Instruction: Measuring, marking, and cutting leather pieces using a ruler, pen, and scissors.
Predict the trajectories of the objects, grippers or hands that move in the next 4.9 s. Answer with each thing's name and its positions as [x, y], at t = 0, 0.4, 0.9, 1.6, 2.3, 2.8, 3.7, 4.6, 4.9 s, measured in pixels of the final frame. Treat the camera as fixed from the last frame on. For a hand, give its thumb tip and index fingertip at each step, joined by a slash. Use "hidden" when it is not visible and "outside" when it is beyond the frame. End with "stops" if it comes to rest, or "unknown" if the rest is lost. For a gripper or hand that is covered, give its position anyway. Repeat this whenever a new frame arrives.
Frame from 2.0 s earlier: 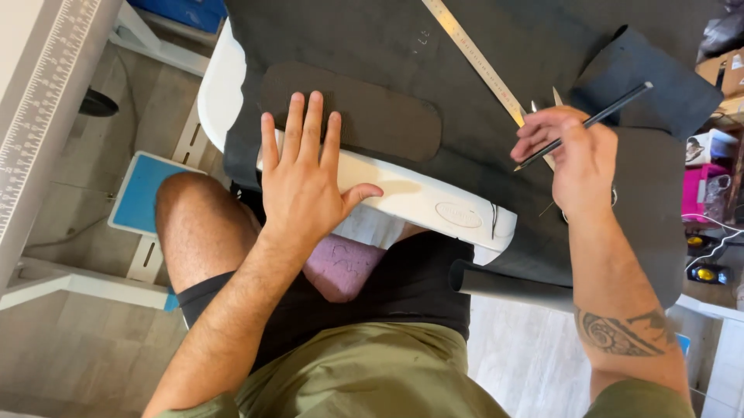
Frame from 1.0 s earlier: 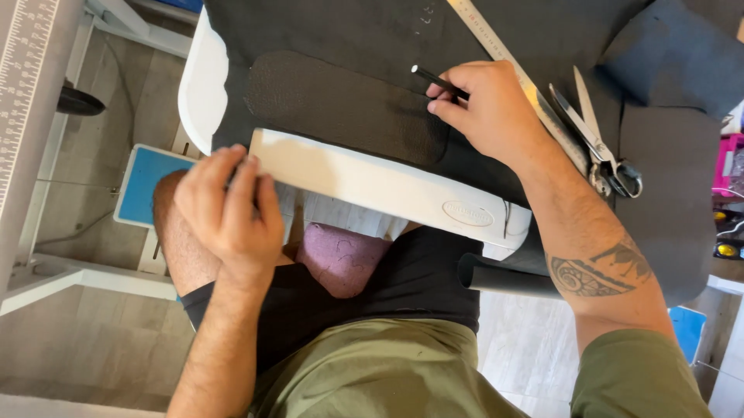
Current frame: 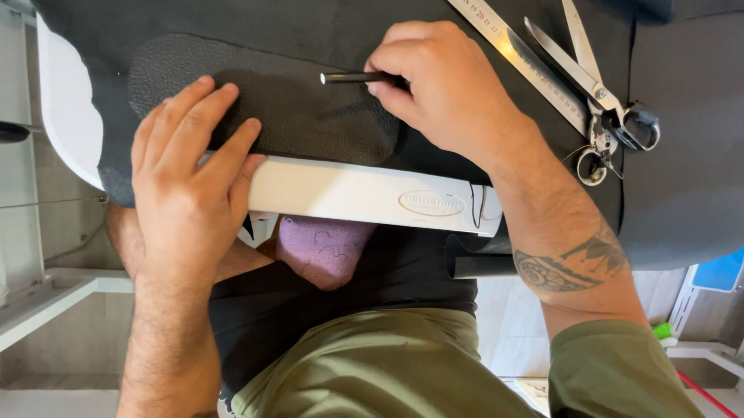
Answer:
black pen: [363, 78] [387, 65] [383, 51] [398, 41] [387, 44] [390, 42] [400, 40] outside outside
rounded oblong black leather piece: [265, 100] [265, 100] [265, 100] [265, 100] [265, 100] [269, 87] [201, 104] stops
left hand: [258, 140]/[260, 131] [266, 131]/[274, 160] [260, 160]/[259, 153] [294, 196]/[242, 137] [200, 101]/[185, 84] [141, 86]/[95, 78] [246, 158]/[189, 117] [182, 117]/[176, 78] [155, 102]/[148, 74]
right hand: [373, 86]/[374, 78] [392, 81]/[394, 72] [377, 84]/[389, 70] [376, 45]/[389, 51] [370, 49]/[379, 50] [370, 61]/[380, 54] [376, 50]/[393, 49] outside outside

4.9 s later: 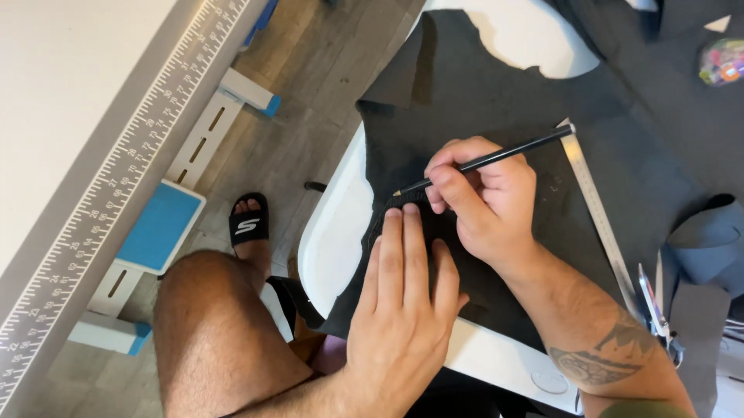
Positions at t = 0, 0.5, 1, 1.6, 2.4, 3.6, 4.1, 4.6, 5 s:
black pen: [482, 161] [482, 188] [482, 202] [483, 202] [474, 229] [492, 222] [483, 231] [490, 218] [497, 209]
left hand: [461, 282]/[435, 242] [484, 332]/[433, 249] [477, 327]/[436, 248] [476, 325]/[435, 247] [474, 325]/[434, 253] [472, 324]/[436, 259] [474, 321]/[435, 246] stops
right hand: [439, 163]/[435, 173] [425, 189]/[423, 199] [420, 201]/[420, 202] [417, 201]/[418, 202] [399, 220]/[403, 222] [416, 221]/[415, 221] [410, 221]/[413, 216] [414, 209]/[416, 208] [419, 202]/[419, 204]

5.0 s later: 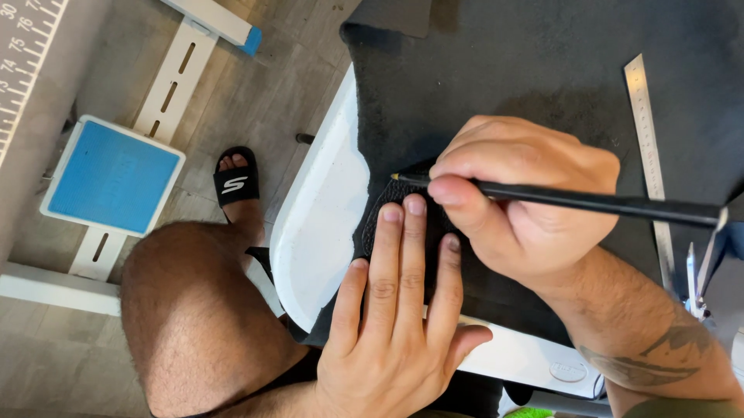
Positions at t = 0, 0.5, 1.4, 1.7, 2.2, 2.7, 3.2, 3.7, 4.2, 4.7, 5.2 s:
black pen: [552, 196] [547, 205] [549, 121] [540, 158] [544, 164] [555, 157] [551, 159] [577, 149] [518, 96] [524, 106] [528, 95]
left hand: [499, 342]/[448, 233] [500, 344]/[449, 235] [513, 346]/[450, 235] [511, 343]/[450, 235] [508, 337]/[452, 234] [509, 335]/[452, 237] [507, 333]/[452, 234] [509, 334]/[456, 234] [516, 343]/[455, 239] [516, 340]/[452, 236] [512, 334]/[452, 236]
right hand: [431, 184]/[430, 182] [432, 191]/[430, 185] [446, 149]/[455, 139] [434, 173]/[447, 166] [442, 175]/[442, 164] [451, 168]/[446, 159] [451, 169]/[447, 161] [460, 155]/[458, 160] [430, 154]/[424, 160] [433, 152]/[427, 161] [439, 146]/[436, 159]

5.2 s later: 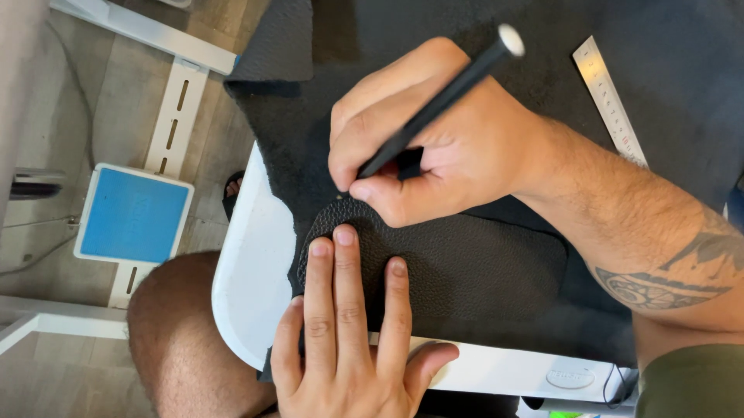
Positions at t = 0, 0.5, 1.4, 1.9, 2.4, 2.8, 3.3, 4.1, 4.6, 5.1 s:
black pen: [428, 113] [433, 139] [445, 110] [441, 137] [448, 114] [453, 110] [446, 104] [462, 122] [449, 144] [419, 193]
left hand: [455, 358]/[394, 257] [456, 355]/[394, 255] [456, 351]/[395, 256] [457, 352]/[395, 256] [455, 351]/[394, 256] [455, 350]/[394, 256] [455, 351]/[396, 258] [455, 355]/[396, 255] [444, 362]/[396, 256] [437, 366]/[394, 257]
right hand: [345, 177]/[346, 190] [337, 189]/[337, 195] [350, 182]/[356, 192] [334, 195]/[333, 200] [345, 181]/[355, 192] [350, 179]/[363, 191] [358, 178]/[369, 188] [337, 181]/[348, 190] [314, 201]/[336, 197] [292, 239]/[314, 224]

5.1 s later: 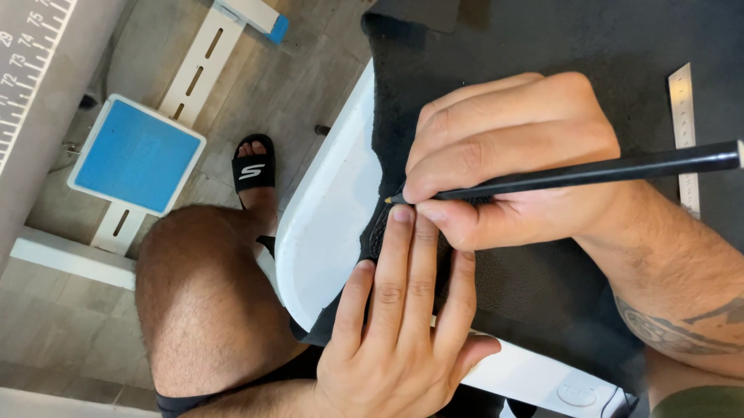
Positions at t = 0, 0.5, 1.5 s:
black pen: [563, 176] [549, 180] [566, 148]
left hand: [505, 358]/[464, 244] [502, 356]/[465, 245] [522, 397]/[449, 258]
right hand: [412, 200]/[416, 191] [405, 213]/[410, 205] [468, 164]/[444, 165]

